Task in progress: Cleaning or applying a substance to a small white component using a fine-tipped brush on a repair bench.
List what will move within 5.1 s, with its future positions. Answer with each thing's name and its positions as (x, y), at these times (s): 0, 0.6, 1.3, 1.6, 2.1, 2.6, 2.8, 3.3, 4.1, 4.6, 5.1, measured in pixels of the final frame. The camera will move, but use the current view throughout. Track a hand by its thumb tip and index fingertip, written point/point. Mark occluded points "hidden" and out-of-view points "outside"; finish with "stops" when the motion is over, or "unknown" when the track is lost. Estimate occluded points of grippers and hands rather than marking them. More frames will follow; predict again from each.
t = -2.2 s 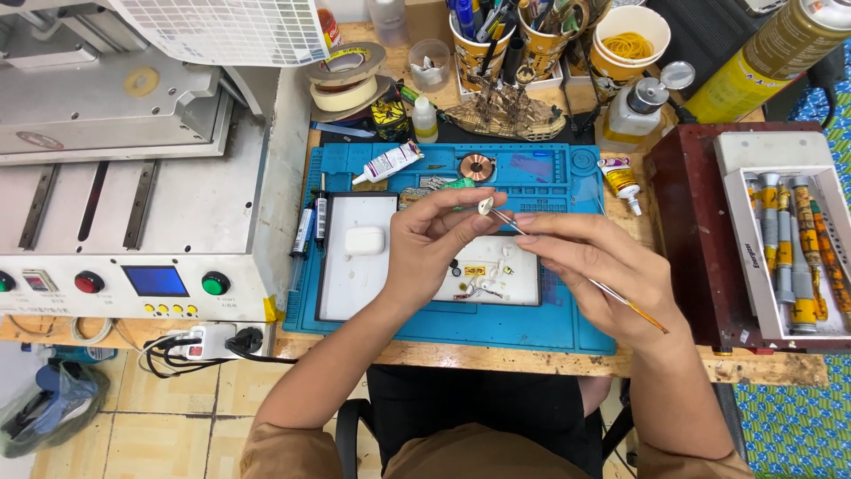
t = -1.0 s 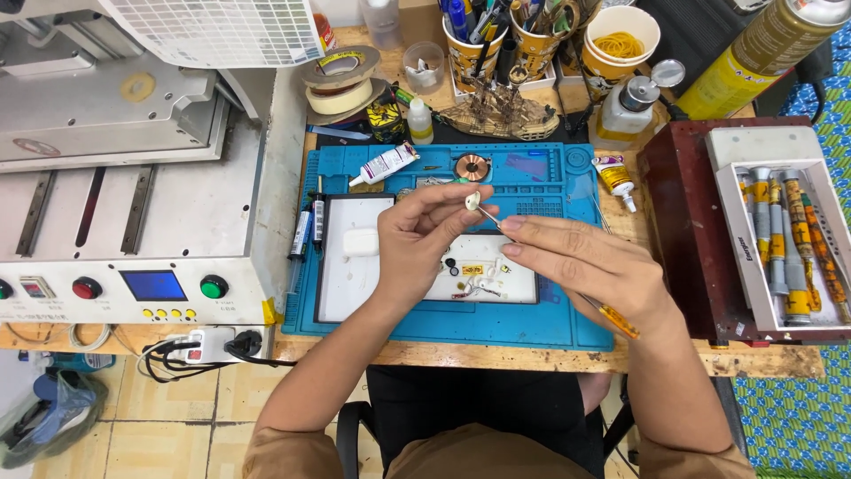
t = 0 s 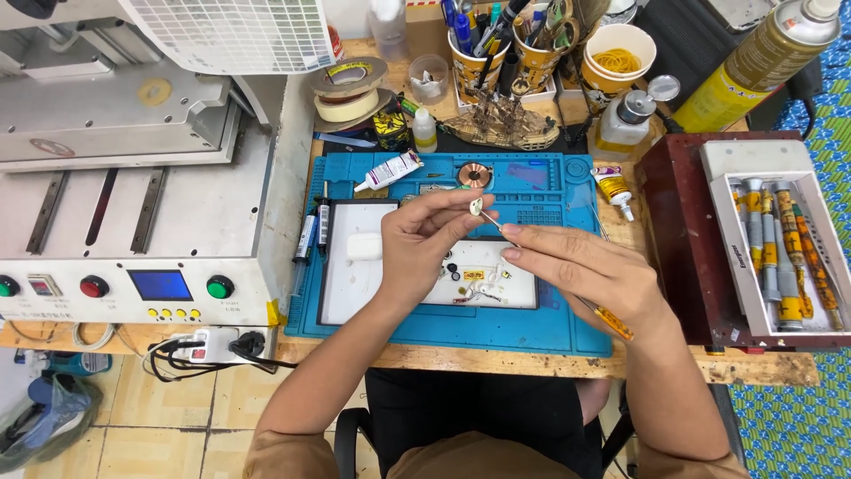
small white earbud component: (476, 206) (453, 204) (458, 225) stops
fine-tipped brush with orange handle: (558, 277) (537, 280) (535, 286) stops
left hand: (481, 219)/(480, 191) (457, 215)/(455, 189) (463, 236)/(465, 210) stops
right hand: (540, 255)/(507, 258) (519, 262)/(483, 256) (528, 275)/(488, 267) (527, 278)/(488, 270) (529, 269)/(489, 267) stops

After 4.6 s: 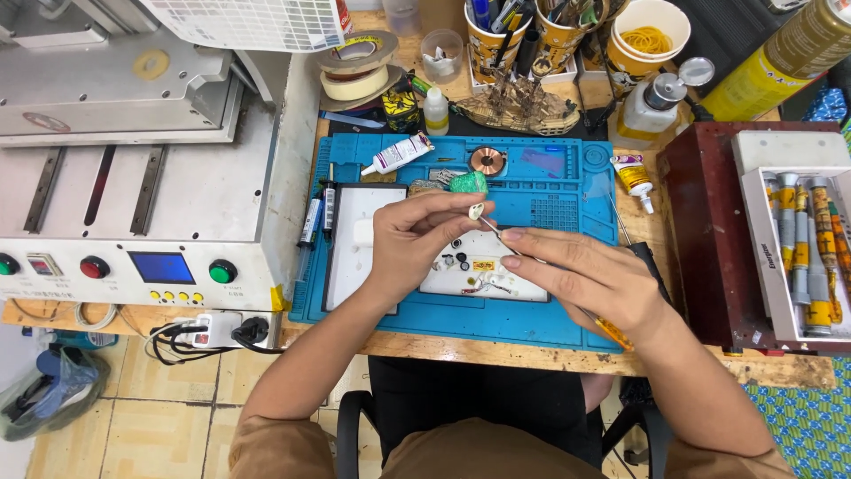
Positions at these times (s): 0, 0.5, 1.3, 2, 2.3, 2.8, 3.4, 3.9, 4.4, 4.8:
fine-tipped brush with orange handle: (558, 285) (559, 286) (563, 282) (565, 282) (564, 282) (570, 281) (570, 281) (566, 296) (571, 294) (578, 295)
right hand: (545, 260)/(505, 263) (548, 264)/(505, 264) (544, 265)/(508, 264) (548, 263)/(513, 261) (547, 263)/(513, 262) (545, 266)/(517, 265) (543, 265)/(515, 264) (549, 278)/(512, 275) (550, 275)/(521, 276) (542, 276)/(522, 278)

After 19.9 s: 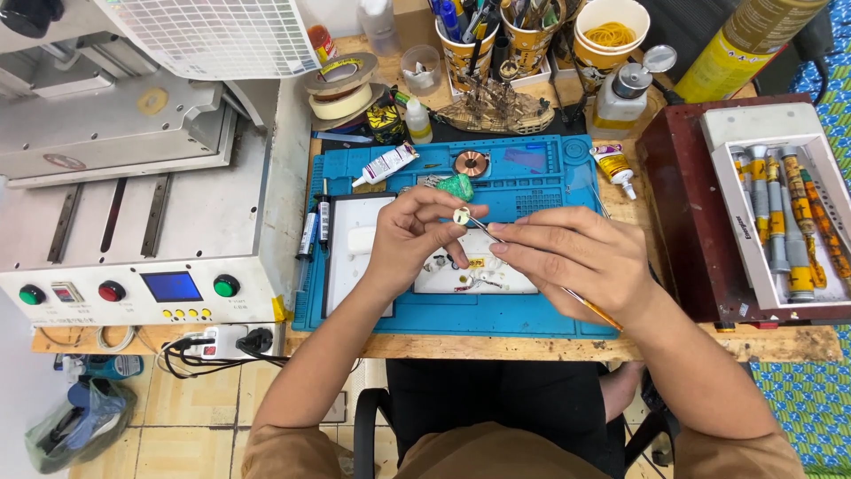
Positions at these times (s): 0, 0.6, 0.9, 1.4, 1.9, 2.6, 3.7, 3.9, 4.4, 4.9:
small white earbud component: (460, 216) (461, 216) (460, 215) (459, 218) (460, 217) (459, 224) (463, 226) (461, 230) (461, 233) (456, 221)
fine-tipped brush with orange handle: (547, 274) (546, 273) (546, 271) (553, 266) (544, 269) (545, 274) (552, 264) (554, 261) (557, 257) (548, 264)
left hand: (462, 228)/(459, 206) (465, 231)/(456, 211) (465, 229)/(457, 209) (466, 230)/(466, 208) (467, 232)/(460, 211) (468, 237)/(455, 218) (471, 241)/(465, 217) (472, 244)/(464, 218) (470, 243)/(465, 218) (465, 235)/(462, 209)

